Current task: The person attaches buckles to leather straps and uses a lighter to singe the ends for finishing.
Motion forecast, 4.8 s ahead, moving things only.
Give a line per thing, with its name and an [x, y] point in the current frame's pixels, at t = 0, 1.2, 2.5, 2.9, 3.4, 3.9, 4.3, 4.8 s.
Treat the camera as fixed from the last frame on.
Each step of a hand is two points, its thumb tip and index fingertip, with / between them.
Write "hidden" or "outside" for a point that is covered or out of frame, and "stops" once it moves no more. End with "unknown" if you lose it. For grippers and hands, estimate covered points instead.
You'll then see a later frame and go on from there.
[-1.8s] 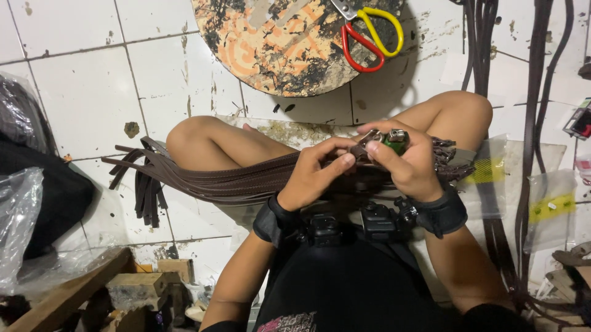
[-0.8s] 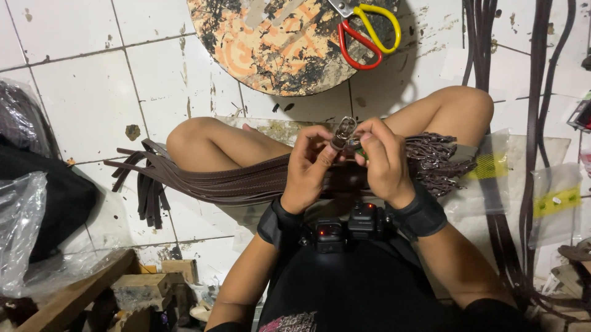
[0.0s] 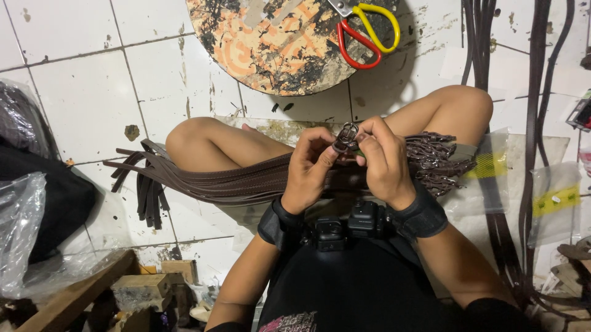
green lighter: [362, 150] [381, 147] [370, 136] [378, 145] [359, 155] [361, 158] [359, 172] [364, 175]
brown leather strap with buckle: [344, 139] [351, 140] [341, 153] [328, 143] [332, 141] [332, 142] [328, 153] [322, 160]
left hand: [335, 150]/[333, 139] [328, 144]/[335, 138] [332, 152]/[345, 149] [320, 144]/[341, 138] [331, 154]/[331, 135] [331, 153]/[327, 137] [330, 158]/[331, 140] [325, 162]/[331, 149]
right hand: [365, 134]/[359, 141] [361, 147]/[357, 120] [343, 137]/[347, 132] [356, 141]/[356, 142] [340, 154]/[342, 134] [342, 153]/[347, 141] [344, 156]/[346, 147] [341, 169]/[344, 152]

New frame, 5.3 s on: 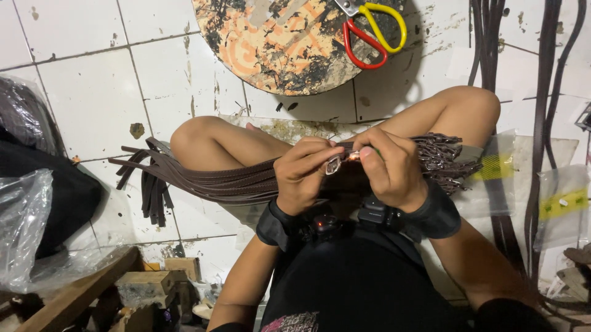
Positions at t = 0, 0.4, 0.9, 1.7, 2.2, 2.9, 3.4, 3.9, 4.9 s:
brown leather strap with buckle: [333, 164] [339, 166] [339, 164] [316, 135] [303, 133] [300, 129] [322, 139] [325, 145] [327, 146]
left hand: [330, 161]/[338, 147] [335, 165]/[341, 147] [335, 163]/[340, 147] [314, 144]/[317, 134] [303, 138]/[307, 130] [299, 138]/[303, 126] [324, 148]/[321, 131] [331, 152]/[327, 136] [330, 152]/[327, 142]
right hand: [363, 147]/[359, 147] [363, 148]/[364, 146] [364, 145]/[364, 142] [344, 169]/[345, 137] [348, 166]/[352, 147] [343, 165]/[347, 147] [344, 159]/[348, 144] stops

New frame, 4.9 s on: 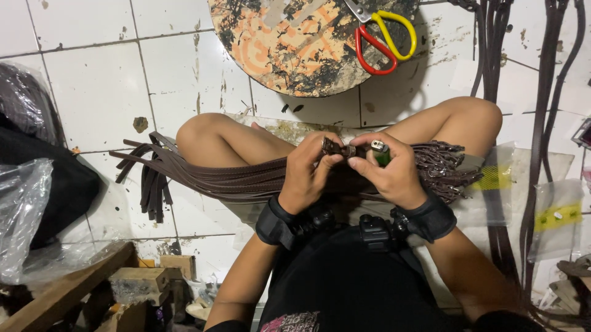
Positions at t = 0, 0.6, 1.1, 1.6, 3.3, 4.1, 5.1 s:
green lighter: [380, 153] [384, 146] [382, 153] [384, 149] hidden [469, 193] [449, 196]
brown leather strap with buckle: hidden hidden hidden hidden hidden [435, 187] [399, 172]
left hand: [339, 153]/[336, 143] [340, 155]/[342, 147] [336, 153]/[342, 140] [351, 156]/[350, 137] outside [346, 153]/[348, 146] [377, 181]/[378, 164]
right hand: [353, 161]/[353, 145] [360, 155]/[360, 144] [359, 157]/[356, 145] [362, 152]/[358, 134] outside [448, 197]/[452, 184] [422, 179]/[427, 170]

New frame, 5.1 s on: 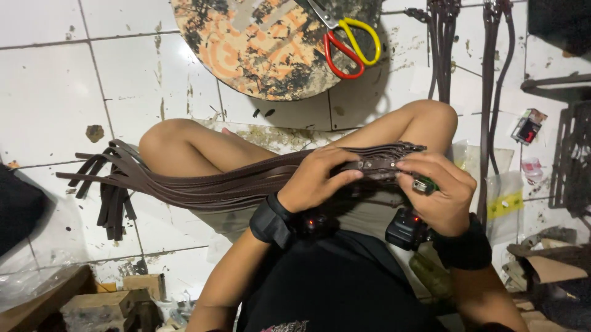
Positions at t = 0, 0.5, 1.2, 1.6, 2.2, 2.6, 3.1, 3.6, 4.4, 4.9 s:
green lighter: [425, 185] [359, 176] [368, 158] [368, 155] [340, 151] [336, 152] [334, 152] [335, 153] [339, 147] [344, 148]
brown leather strap with buckle: [379, 166] [328, 148] [329, 155] [325, 157] [318, 161] [315, 163] [314, 163] [314, 163] [310, 162] [308, 161]
left hand: [358, 176]/[358, 160] [331, 152]/[333, 137] [327, 150]/[338, 142] [322, 149]/[331, 138] [311, 141]/[318, 136] [308, 142]/[317, 138] [308, 142]/[317, 139] [308, 141]/[317, 138] [304, 141]/[315, 139] [300, 142]/[309, 135]
right hand: [400, 172]/[404, 163] [337, 178]/[344, 166] [350, 157]/[347, 146] [347, 152]/[347, 146] [344, 135]/[335, 142] [338, 135]/[334, 143] [337, 137]/[334, 143] [337, 137]/[334, 145] [323, 150]/[327, 141] [342, 137]/[337, 148]

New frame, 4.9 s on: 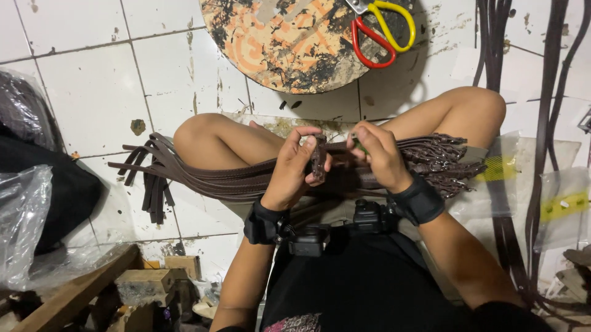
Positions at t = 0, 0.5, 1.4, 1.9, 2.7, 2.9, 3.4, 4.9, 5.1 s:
green lighter: [359, 145] [348, 149] [347, 150] [349, 140] [390, 137] [392, 139] [393, 137] [373, 142] [373, 142]
brown leather strap with buckle: [319, 159] [329, 162] [331, 162] [328, 161] [353, 135] [355, 139] [355, 132] [337, 135] [336, 134]
left hand: [310, 139]/[320, 132] [323, 142]/[327, 136] [323, 142]/[328, 137] [320, 143]/[330, 135] [325, 145]/[328, 136] [331, 148]/[341, 153] [346, 158]/[354, 153] [337, 151]/[335, 138] [332, 146]/[333, 139]
right hand: [357, 133]/[352, 144] [352, 133]/[343, 141] [350, 132]/[344, 141] [336, 140]/[334, 137] [367, 141]/[372, 125] [369, 140]/[373, 126] [371, 136]/[375, 127] [350, 145]/[351, 136] [349, 144]/[350, 136]

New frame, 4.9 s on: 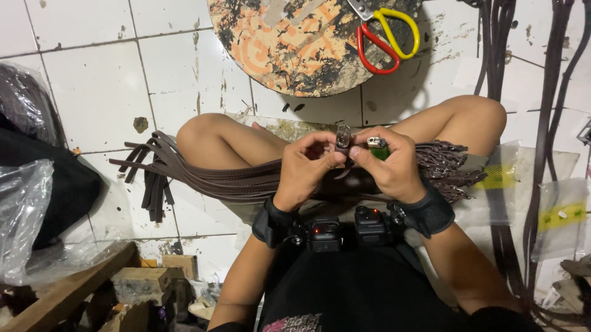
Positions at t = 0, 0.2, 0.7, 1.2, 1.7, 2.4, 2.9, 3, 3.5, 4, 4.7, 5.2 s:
green lighter: [378, 148] [378, 147] [375, 150] [374, 156] [369, 149] [365, 153] [362, 156] [362, 156] [362, 156] [362, 155] [361, 164] [368, 154]
brown leather strap with buckle: [343, 139] [341, 138] [333, 142] [334, 140] [343, 142] [337, 143] [341, 148] [341, 148] [341, 148] [341, 148] [325, 134] [328, 137]
left hand: [342, 155]/[340, 142] [337, 150]/[338, 143] [328, 149]/[327, 145] [332, 149]/[325, 147] [341, 154]/[335, 151] [336, 151]/[327, 148] [339, 154]/[332, 151] [338, 154]/[332, 151] [339, 154]/[332, 151] [339, 154]/[332, 152] [327, 144]/[318, 141] [321, 143]/[325, 138]
right hand: [355, 149]/[356, 141] [354, 149]/[355, 140] [346, 153]/[350, 145] [350, 151]/[354, 143] [357, 152]/[360, 143] [373, 139]/[367, 153] [368, 141]/[361, 147] [368, 141]/[361, 146] [369, 141]/[363, 148] [367, 141]/[364, 147] [351, 163]/[342, 134] [346, 158]/[344, 136]

